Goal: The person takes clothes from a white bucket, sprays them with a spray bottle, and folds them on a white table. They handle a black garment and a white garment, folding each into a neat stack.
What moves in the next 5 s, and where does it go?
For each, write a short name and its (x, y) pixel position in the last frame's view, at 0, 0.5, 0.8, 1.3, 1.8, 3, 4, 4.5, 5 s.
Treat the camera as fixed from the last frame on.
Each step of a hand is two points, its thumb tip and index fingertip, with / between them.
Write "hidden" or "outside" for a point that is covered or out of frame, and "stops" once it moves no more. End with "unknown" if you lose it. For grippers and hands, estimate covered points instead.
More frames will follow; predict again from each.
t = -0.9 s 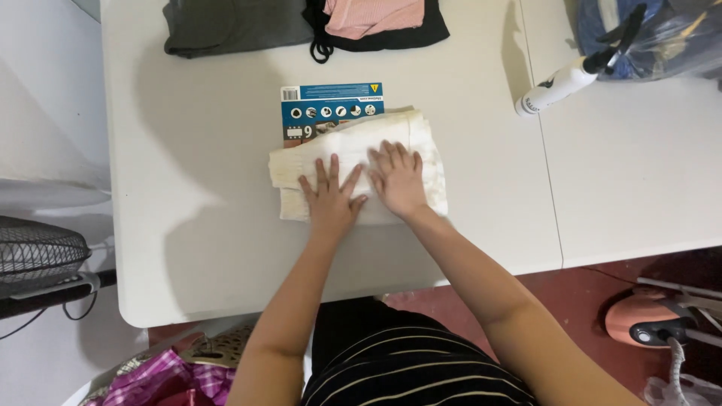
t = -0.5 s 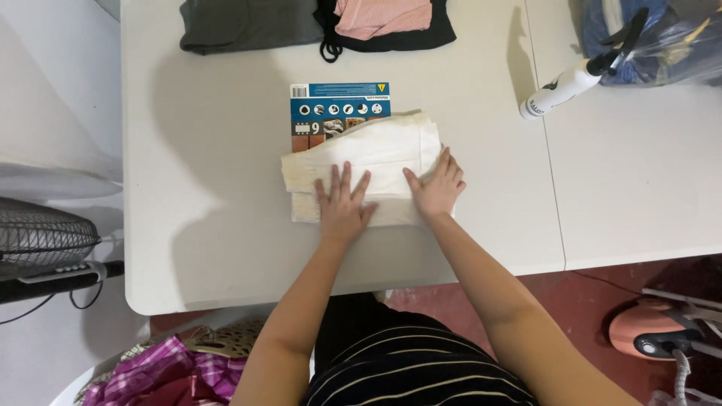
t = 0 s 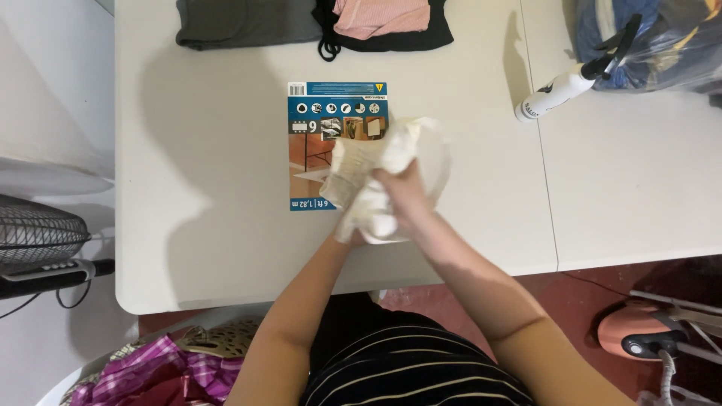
white folded shorts: (378, 180) (352, 167) (362, 169) (340, 174) (326, 187) (342, 165) outside outside outside
left hand: (402, 231)/(390, 174) (359, 210)/(353, 196) (341, 200)/(329, 182) (308, 200)/(295, 198) (312, 228)/(273, 218) (322, 173)/(298, 179) (353, 5)/(331, 2) (361, 5)/outside (364, 25)/outside
right hand: (372, 171)/(399, 154) (398, 162)/(399, 141) (401, 160)/(408, 149) (378, 149)/(387, 139) (360, 165)/(373, 134) (359, 169)/(379, 162) (405, 12)/(424, 28) (421, 12)/(449, 1) (384, 22)/outside

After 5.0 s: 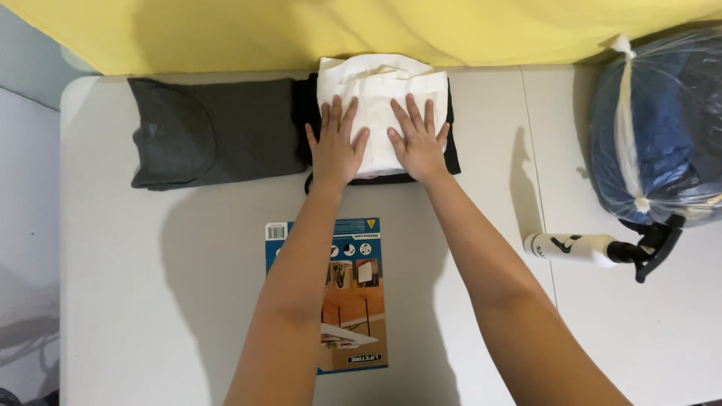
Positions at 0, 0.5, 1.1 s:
left hand: (367, 130)/(355, 101) (377, 189)/(375, 144) (359, 340)/(367, 317)
right hand: (390, 130)/(393, 103) (410, 187)/(439, 140) (430, 349)/(471, 312)

